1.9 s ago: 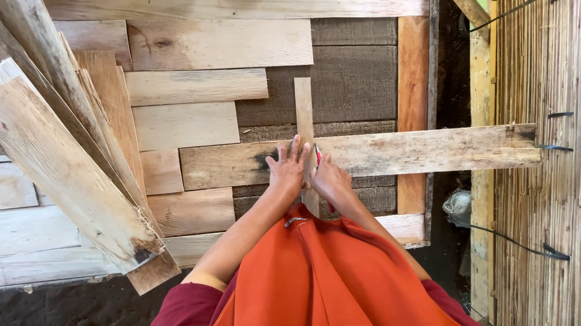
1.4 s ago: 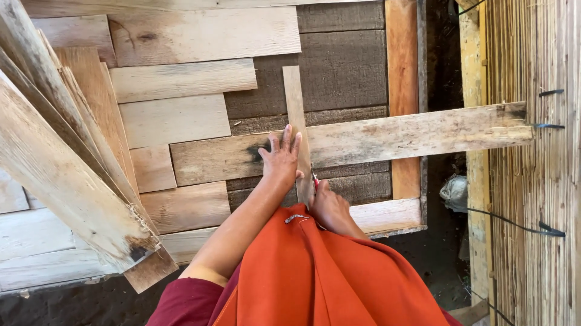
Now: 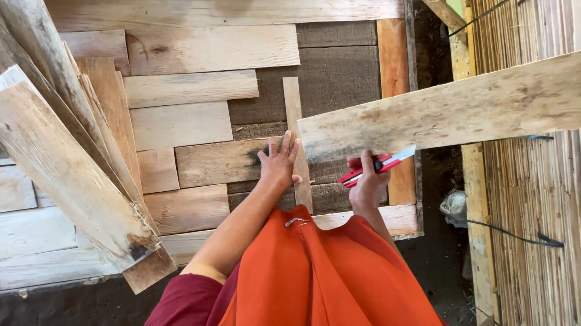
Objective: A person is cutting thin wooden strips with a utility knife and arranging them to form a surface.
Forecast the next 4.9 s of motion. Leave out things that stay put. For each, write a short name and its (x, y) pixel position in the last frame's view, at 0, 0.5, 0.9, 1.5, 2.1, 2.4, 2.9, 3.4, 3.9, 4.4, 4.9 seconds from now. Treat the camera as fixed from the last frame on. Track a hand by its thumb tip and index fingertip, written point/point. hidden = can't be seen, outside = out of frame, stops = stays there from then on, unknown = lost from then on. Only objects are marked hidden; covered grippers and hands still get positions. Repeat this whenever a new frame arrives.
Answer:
red utility knife: (378, 166) (379, 152) (318, 165) (324, 148) (388, 147) (388, 144) (402, 170) (368, 155) (324, 164) (316, 166) (313, 165)
narrow wooden guide strip: (297, 145) (297, 145) (297, 145) (323, 126) (324, 87) stops
long speckled wood veneer strip: (442, 112) (401, 87) (383, 87) (383, 87) (383, 87) (385, 92) (443, 104) (407, 168) (342, 200) (333, 196) (330, 194)
left hand: (299, 181)/(296, 143) (286, 174)/(287, 143) (288, 171)/(288, 143) (283, 175)/(283, 144) (283, 168)/(283, 146) (282, 170)/(282, 147) (360, 189)/(356, 139) (321, 209)/(339, 164) (310, 225)/(311, 181) (307, 221)/(302, 182) (307, 216)/(298, 183)
right hand: (366, 151)/(373, 153) (366, 147)/(376, 145) (304, 172)/(317, 163) (307, 155)/(321, 146) (375, 140)/(381, 138) (374, 139)/(378, 136) (388, 163)/(396, 160) (363, 162)/(371, 144) (317, 180)/(323, 174) (311, 177)/(317, 171) (309, 175)/(315, 165)

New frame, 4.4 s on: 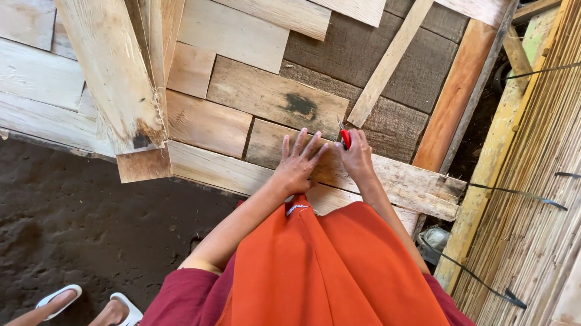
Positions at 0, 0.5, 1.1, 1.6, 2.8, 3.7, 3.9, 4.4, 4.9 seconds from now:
red utility knife: (345, 137) (339, 136) (350, 145) (348, 146) (390, 171) (385, 109) (400, 143) (390, 209) (383, 214)
narrow wooden guide strip: (390, 62) (390, 62) (390, 62) (390, 62) (390, 62) (411, 64) (431, 83) (410, 155) (404, 156)
left hand: (314, 186)/(327, 145) (316, 181)/(321, 144) (315, 176)/(320, 145) (316, 177)/(320, 145) (369, 165)/(385, 141) (355, 159)/(356, 157) (359, 162)/(368, 159) (381, 176)/(403, 163) (391, 186)/(398, 165)
right hand: (334, 146)/(343, 142) (331, 144)/(342, 137) (344, 157)/(354, 148) (342, 157)/(353, 148) (378, 172)/(390, 172) (371, 115)/(389, 118) (387, 147)/(402, 146) (382, 215)/(399, 207) (375, 219)/(401, 199)

